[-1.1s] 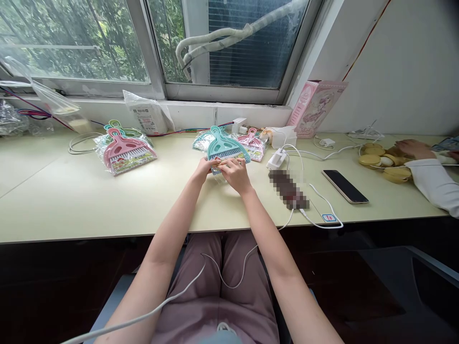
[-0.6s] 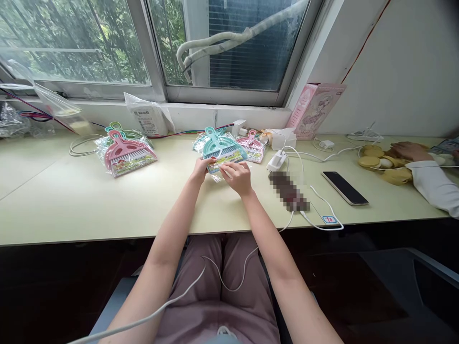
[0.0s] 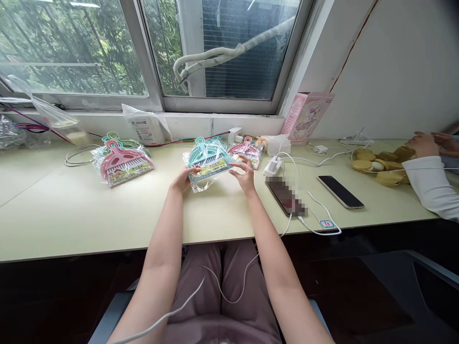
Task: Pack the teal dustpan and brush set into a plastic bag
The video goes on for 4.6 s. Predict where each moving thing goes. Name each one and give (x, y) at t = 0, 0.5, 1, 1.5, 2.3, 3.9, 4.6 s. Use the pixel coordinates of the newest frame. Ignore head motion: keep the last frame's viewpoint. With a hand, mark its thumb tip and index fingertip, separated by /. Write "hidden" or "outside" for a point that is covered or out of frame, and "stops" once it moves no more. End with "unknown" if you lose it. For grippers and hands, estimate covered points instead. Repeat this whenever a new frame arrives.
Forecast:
teal dustpan and brush set in clear bag: (209, 161) (219, 162) (222, 161) (224, 164) (231, 158) stops
left hand: (200, 169)/(200, 164) (213, 175)/(212, 171) (215, 175)/(215, 167) (219, 177)/(219, 170) (222, 167)/(220, 165) unknown
right hand: (232, 168)/(230, 163) (239, 162)/(238, 163) (244, 162)/(242, 161) (242, 170)/(242, 168) (246, 169)/(246, 167) (234, 168)/(246, 165) (234, 167)/(249, 163)

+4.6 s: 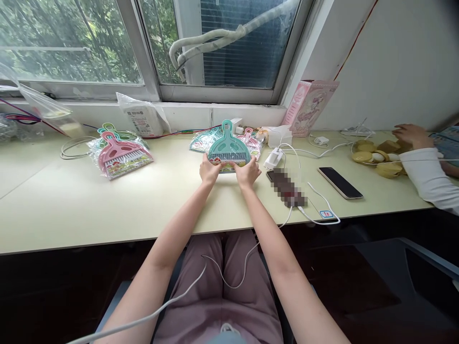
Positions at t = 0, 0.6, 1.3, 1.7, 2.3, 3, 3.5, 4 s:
teal dustpan and brush set in clear bag: (229, 151) (230, 148) (228, 152) (175, 151) (117, 162) stops
teal dustpan and brush set in clear bag: (205, 140) (205, 140) (205, 140) (205, 140) (205, 140) (207, 135) (203, 179) (214, 171)
left hand: (227, 162)/(213, 155) (218, 153)/(215, 152) (211, 154)/(214, 156) (160, 155)/(160, 157) (104, 169)/(83, 167) (220, 156)/(221, 148) (197, 160)/(193, 161) (200, 165)/(195, 162)
right hand: (235, 160)/(250, 156) (247, 156)/(249, 154) (249, 154)/(247, 157) (244, 156)/(238, 159) (238, 159)/(230, 165) (223, 167)/(223, 170) (226, 163)/(224, 167) (228, 164)/(224, 157)

